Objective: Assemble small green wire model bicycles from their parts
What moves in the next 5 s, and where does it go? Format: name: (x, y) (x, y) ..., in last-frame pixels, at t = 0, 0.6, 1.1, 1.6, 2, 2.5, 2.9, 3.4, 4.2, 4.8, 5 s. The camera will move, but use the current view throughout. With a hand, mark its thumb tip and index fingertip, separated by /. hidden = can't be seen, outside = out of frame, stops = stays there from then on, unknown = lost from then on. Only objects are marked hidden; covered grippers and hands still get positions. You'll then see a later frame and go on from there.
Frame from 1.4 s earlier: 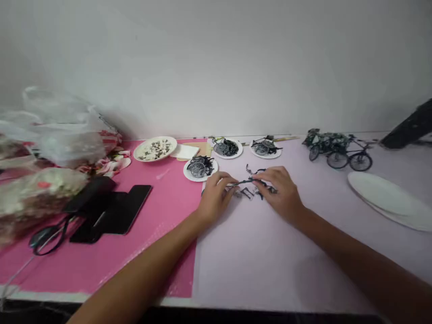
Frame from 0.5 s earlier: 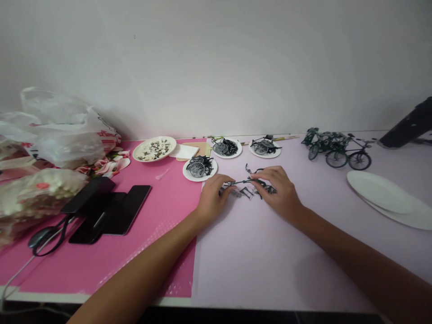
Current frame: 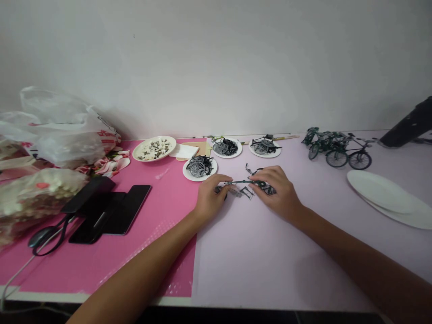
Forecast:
green wire bicycle frame: (239, 182) (239, 181) (237, 179) (237, 178) (236, 174) (236, 173) (236, 173) (238, 175) (240, 185) stops
left hand: (233, 184)/(232, 181) (232, 183)/(231, 180) (230, 181)/(229, 178) (229, 179)/(227, 176) (227, 178)/(225, 176) (228, 179)/(225, 175) (229, 179)/(226, 176) (231, 180)/(229, 179) (236, 186)/(235, 183) (235, 187)/(236, 186) (234, 187)/(237, 186)
right hand: (252, 184)/(249, 181) (251, 184)/(249, 182) (253, 182)/(249, 179) (253, 182)/(250, 180) (265, 175)/(257, 173) (259, 196)/(262, 193) (259, 195)/(260, 193) (258, 177)/(258, 179) (253, 184)/(252, 181) stops

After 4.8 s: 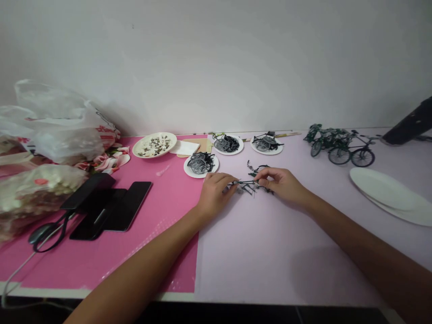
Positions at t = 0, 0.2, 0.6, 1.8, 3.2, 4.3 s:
left hand: (237, 184)/(238, 183) (236, 184)/(238, 183) (236, 185)/(240, 184) (239, 188)/(244, 186) (236, 180)/(229, 162) (245, 188)/(239, 168)
right hand: (256, 180)/(255, 181) (256, 181)/(253, 182) (257, 184)/(256, 186) (258, 188)/(248, 188) (256, 186)/(251, 180) (254, 178)/(249, 181)

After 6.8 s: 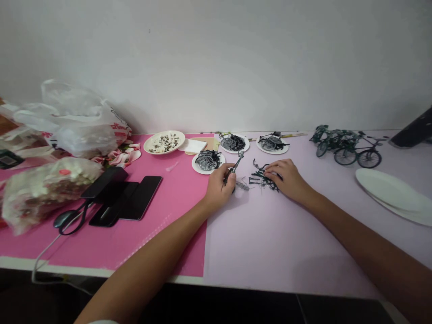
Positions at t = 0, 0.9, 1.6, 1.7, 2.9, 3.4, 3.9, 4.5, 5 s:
green wire bicycle frame: (234, 166) (239, 167) (240, 172) stops
left hand: (234, 172)/(236, 168) (242, 174)/(238, 164) (245, 182)/(239, 168) (245, 182)/(241, 169) (249, 183)/(251, 183) (248, 173)/(241, 172) (251, 178)/(245, 177) (255, 182)/(250, 178) (252, 181)/(251, 175)
right hand: (265, 173)/(262, 175) (263, 174)/(257, 173) (266, 171)/(262, 170) (265, 171)/(261, 170) (252, 187)/(250, 184) (254, 184)/(255, 179) (254, 184)/(255, 182) (255, 183)/(254, 183) (257, 179)/(255, 176)

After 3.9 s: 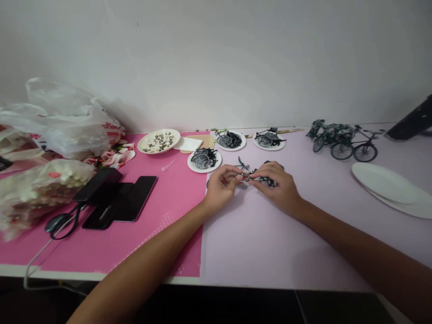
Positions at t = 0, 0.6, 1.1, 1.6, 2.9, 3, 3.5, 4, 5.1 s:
small dark bicycle part: (245, 177) (248, 178) (247, 174) (239, 173) (241, 174) (241, 174) (241, 174) (247, 175) (257, 181)
left hand: (246, 176)/(240, 175) (250, 179)/(246, 175) (247, 179)/(247, 173) (238, 173)/(239, 168) (240, 176)/(241, 172) (241, 177)/(242, 173) (240, 177)/(242, 173) (242, 181)/(248, 175) (259, 187)/(257, 184)
right hand: (250, 181)/(250, 180) (251, 181)/(250, 180) (253, 176)/(251, 174) (251, 185)/(245, 176) (256, 187)/(254, 188) (256, 187)/(254, 189) (268, 177)/(256, 182) (266, 176)/(255, 181) (263, 182)/(256, 177)

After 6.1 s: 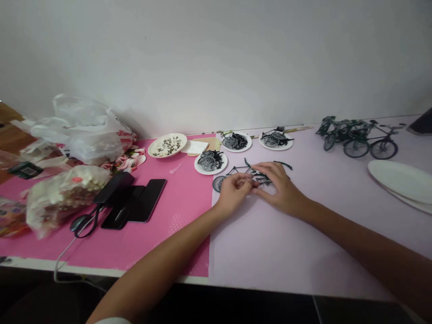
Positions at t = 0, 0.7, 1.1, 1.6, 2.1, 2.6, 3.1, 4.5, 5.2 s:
left hand: (255, 182)/(253, 179) (254, 180)/(254, 177) (256, 179)/(254, 177) (258, 181)/(254, 178) (260, 184)/(255, 182) (262, 186)/(256, 184) (262, 183)/(259, 180) (259, 180)/(254, 178) (259, 180)/(254, 178)
right hand: (252, 188)/(249, 169) (254, 187)/(248, 173) (254, 186)/(249, 171) (253, 187)/(248, 171) (255, 190)/(250, 173) (256, 191)/(250, 177) (256, 188)/(249, 174) (274, 189)/(274, 190) (271, 180)/(274, 182)

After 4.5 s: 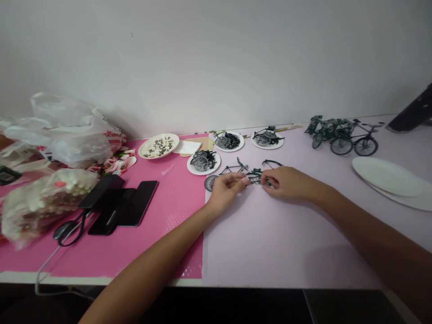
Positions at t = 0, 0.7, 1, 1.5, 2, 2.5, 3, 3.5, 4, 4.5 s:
right hand: (266, 188)/(266, 188) (263, 179)/(266, 181) (255, 179)/(257, 179) (251, 184)/(252, 185) (249, 184)/(253, 183) stops

